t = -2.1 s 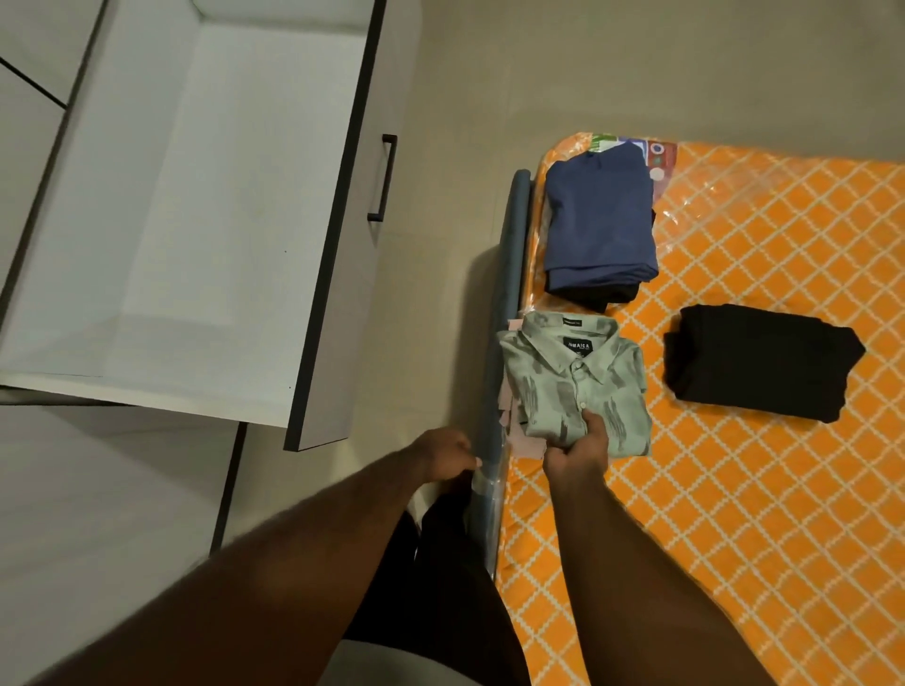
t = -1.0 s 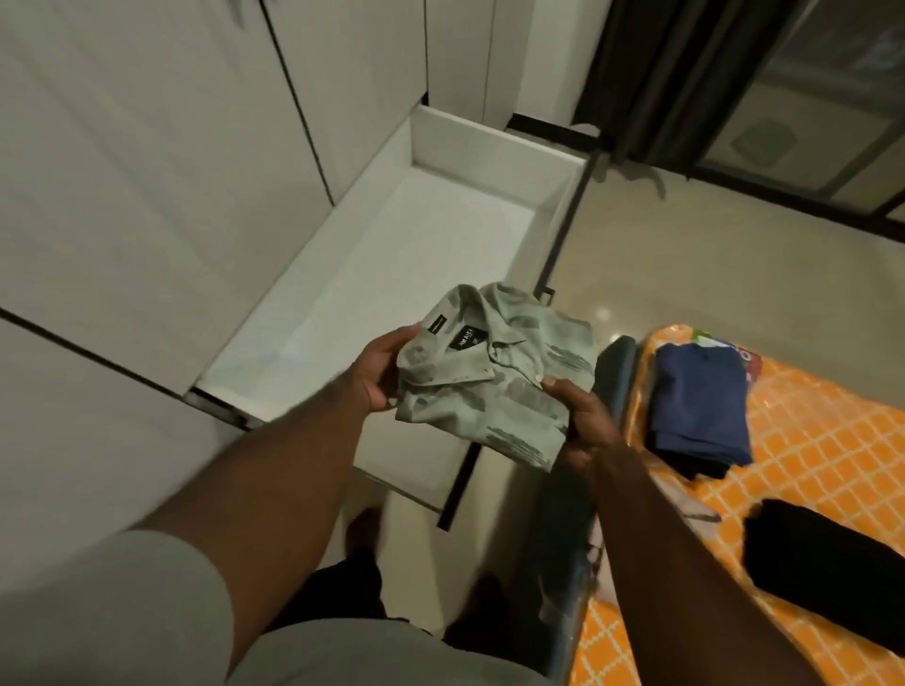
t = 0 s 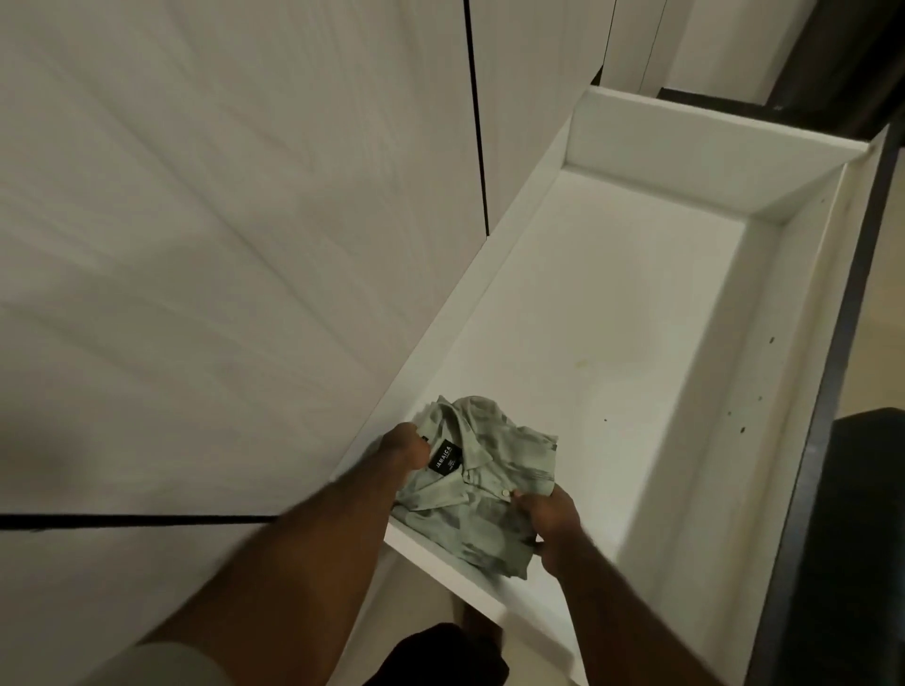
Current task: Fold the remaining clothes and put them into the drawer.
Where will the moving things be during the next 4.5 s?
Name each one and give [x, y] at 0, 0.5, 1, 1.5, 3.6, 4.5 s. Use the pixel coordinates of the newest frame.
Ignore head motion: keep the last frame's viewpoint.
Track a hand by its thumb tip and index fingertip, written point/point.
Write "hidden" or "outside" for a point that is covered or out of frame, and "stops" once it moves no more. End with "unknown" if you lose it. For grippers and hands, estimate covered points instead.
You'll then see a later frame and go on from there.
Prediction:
green patterned folded shirt: [478, 484] [509, 502] stops
pink folded shirt: outside outside outside outside outside [721, 375]
left hand: [423, 446]/[413, 437] [456, 480]/[438, 458] [576, 444]/[570, 442] outside outside [610, 350]/[586, 326]
right hand: [516, 499]/[516, 490] [551, 524]/[568, 526] [658, 533]/[649, 523] outside outside [835, 390]/[844, 374]

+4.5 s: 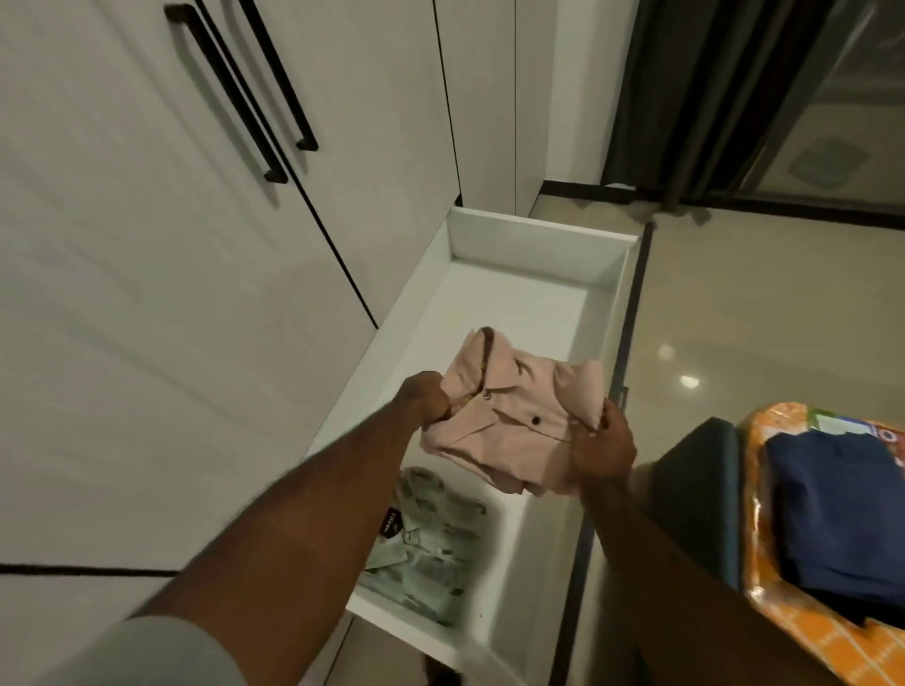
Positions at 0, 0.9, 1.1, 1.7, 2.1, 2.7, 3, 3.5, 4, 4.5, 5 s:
pink folded shirt: [515, 416] [460, 451] [459, 448] [443, 430] stops
left hand: [450, 408]/[439, 392] [407, 446]/[391, 441] [401, 449]/[385, 441] [482, 425]/[475, 426] [673, 482]/[657, 479] outside outside outside outside outside outside
right hand: [578, 417]/[590, 405] [503, 454]/[513, 447] [502, 459]/[519, 460] [583, 441]/[574, 440] [864, 583]/[818, 564] outside outside outside outside outside outside

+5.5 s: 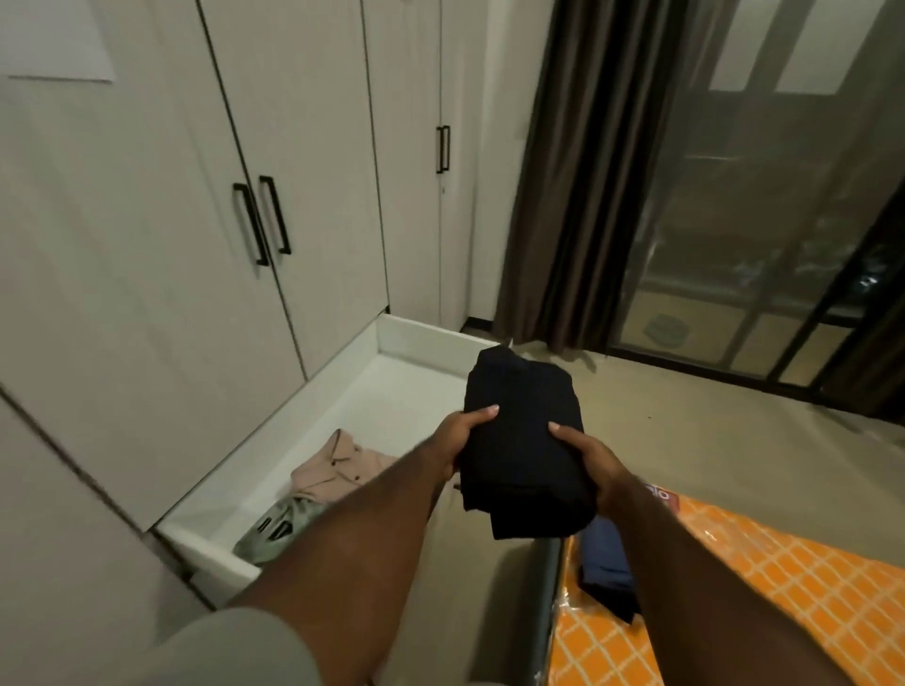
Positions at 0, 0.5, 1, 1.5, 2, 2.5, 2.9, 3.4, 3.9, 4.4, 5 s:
navy-black folded trousers: [523, 444] [445, 410] [403, 404] [397, 398] [390, 429] [389, 421] stops
blue folded trousers: [605, 554] [605, 554] [605, 554] [605, 554] [605, 554] [605, 554] [605, 554] [605, 554] [605, 554] [605, 554] [621, 537]
left hand: [503, 412]/[502, 420] [405, 383]/[412, 399] [370, 387]/[379, 397] [386, 383]/[378, 392] [380, 419]/[362, 442] [388, 391]/[388, 404] [374, 362]/[374, 381] [414, 351]/[418, 375] [522, 396]/[522, 420] [574, 447]/[568, 471] [609, 515]/[602, 521]
right hand: [549, 426]/[542, 441] [463, 378]/[452, 395] [418, 372]/[410, 393] [399, 379]/[411, 384] [392, 412]/[406, 412] [404, 381]/[415, 388] [426, 338]/[418, 360] [500, 352]/[473, 374] [605, 410]/[571, 427] [655, 459]/[621, 476] [658, 513]/[635, 524]

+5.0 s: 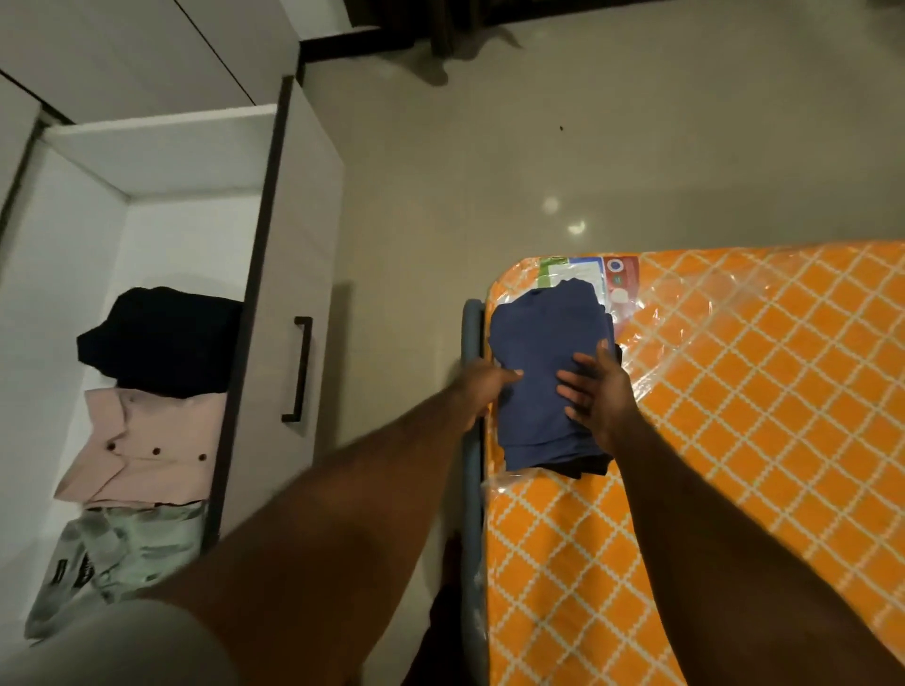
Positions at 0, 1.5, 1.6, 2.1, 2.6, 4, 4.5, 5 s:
blue folded trousers: [552, 375] [468, 251] [421, 233] [175, 225] [80, 272] [84, 221] [117, 211] [180, 230]
left hand: [521, 373]/[517, 376] [296, 254]/[363, 262] [156, 200]/[272, 223] outside outside outside [57, 253]/[47, 237] [149, 276]/[149, 263]
right hand: [597, 343]/[566, 360] [455, 259]/[422, 292] [384, 235]/[366, 260] outside outside outside [12, 177]/[44, 156] [142, 199]/[142, 196]

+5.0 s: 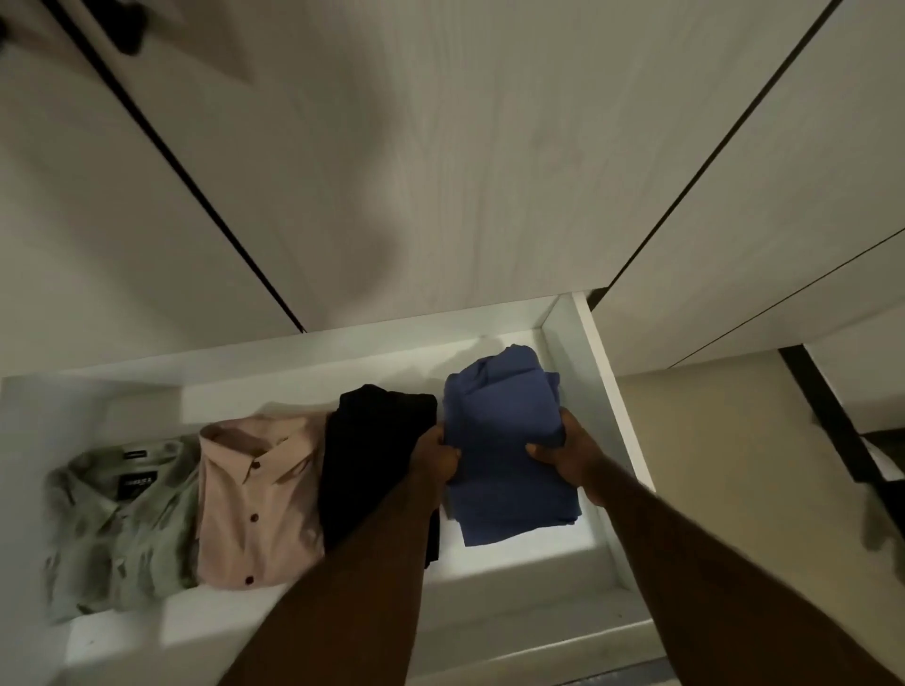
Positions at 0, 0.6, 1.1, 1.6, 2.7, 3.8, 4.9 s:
blue folded trousers: [509, 446] [496, 456] [488, 449] stops
left hand: [444, 449]/[457, 448] [452, 447]/[442, 439] [431, 461]/[420, 464] [447, 678]/[439, 672] outside outside outside
right hand: [524, 448]/[534, 414] [511, 461]/[539, 437] [523, 444]/[525, 478] outside outside outside outside

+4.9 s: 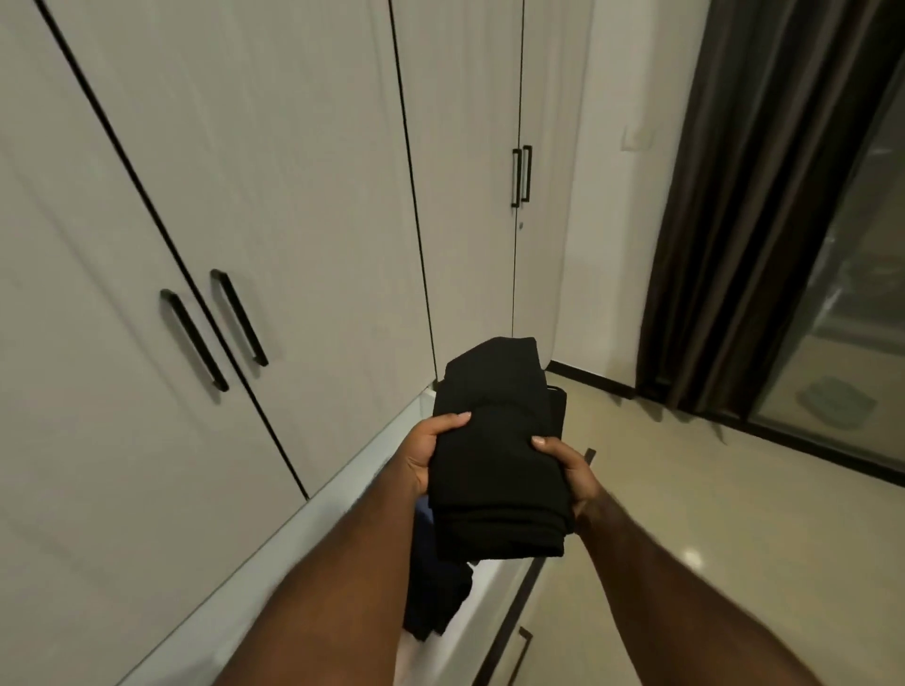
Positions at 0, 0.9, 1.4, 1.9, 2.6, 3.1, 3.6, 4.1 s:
black folded trousers: [498, 450] [452, 525] [460, 569] [490, 551] [490, 554] [466, 561] stops
white drawer with black handle: [403, 573] [403, 573] [403, 573] [403, 573] [403, 573] [403, 573] [372, 607] [365, 599]
left hand: [476, 425]/[481, 427] [437, 540]/[422, 517] [440, 578]/[437, 557] [488, 527]/[476, 525] [475, 626]/[480, 586] [472, 638]/[467, 635] outside outside
right hand: [523, 445]/[504, 454] [471, 533]/[483, 521] [474, 577]/[501, 567] [479, 551]/[525, 537] [472, 639]/[478, 596] [473, 639]/[474, 612] outside outside

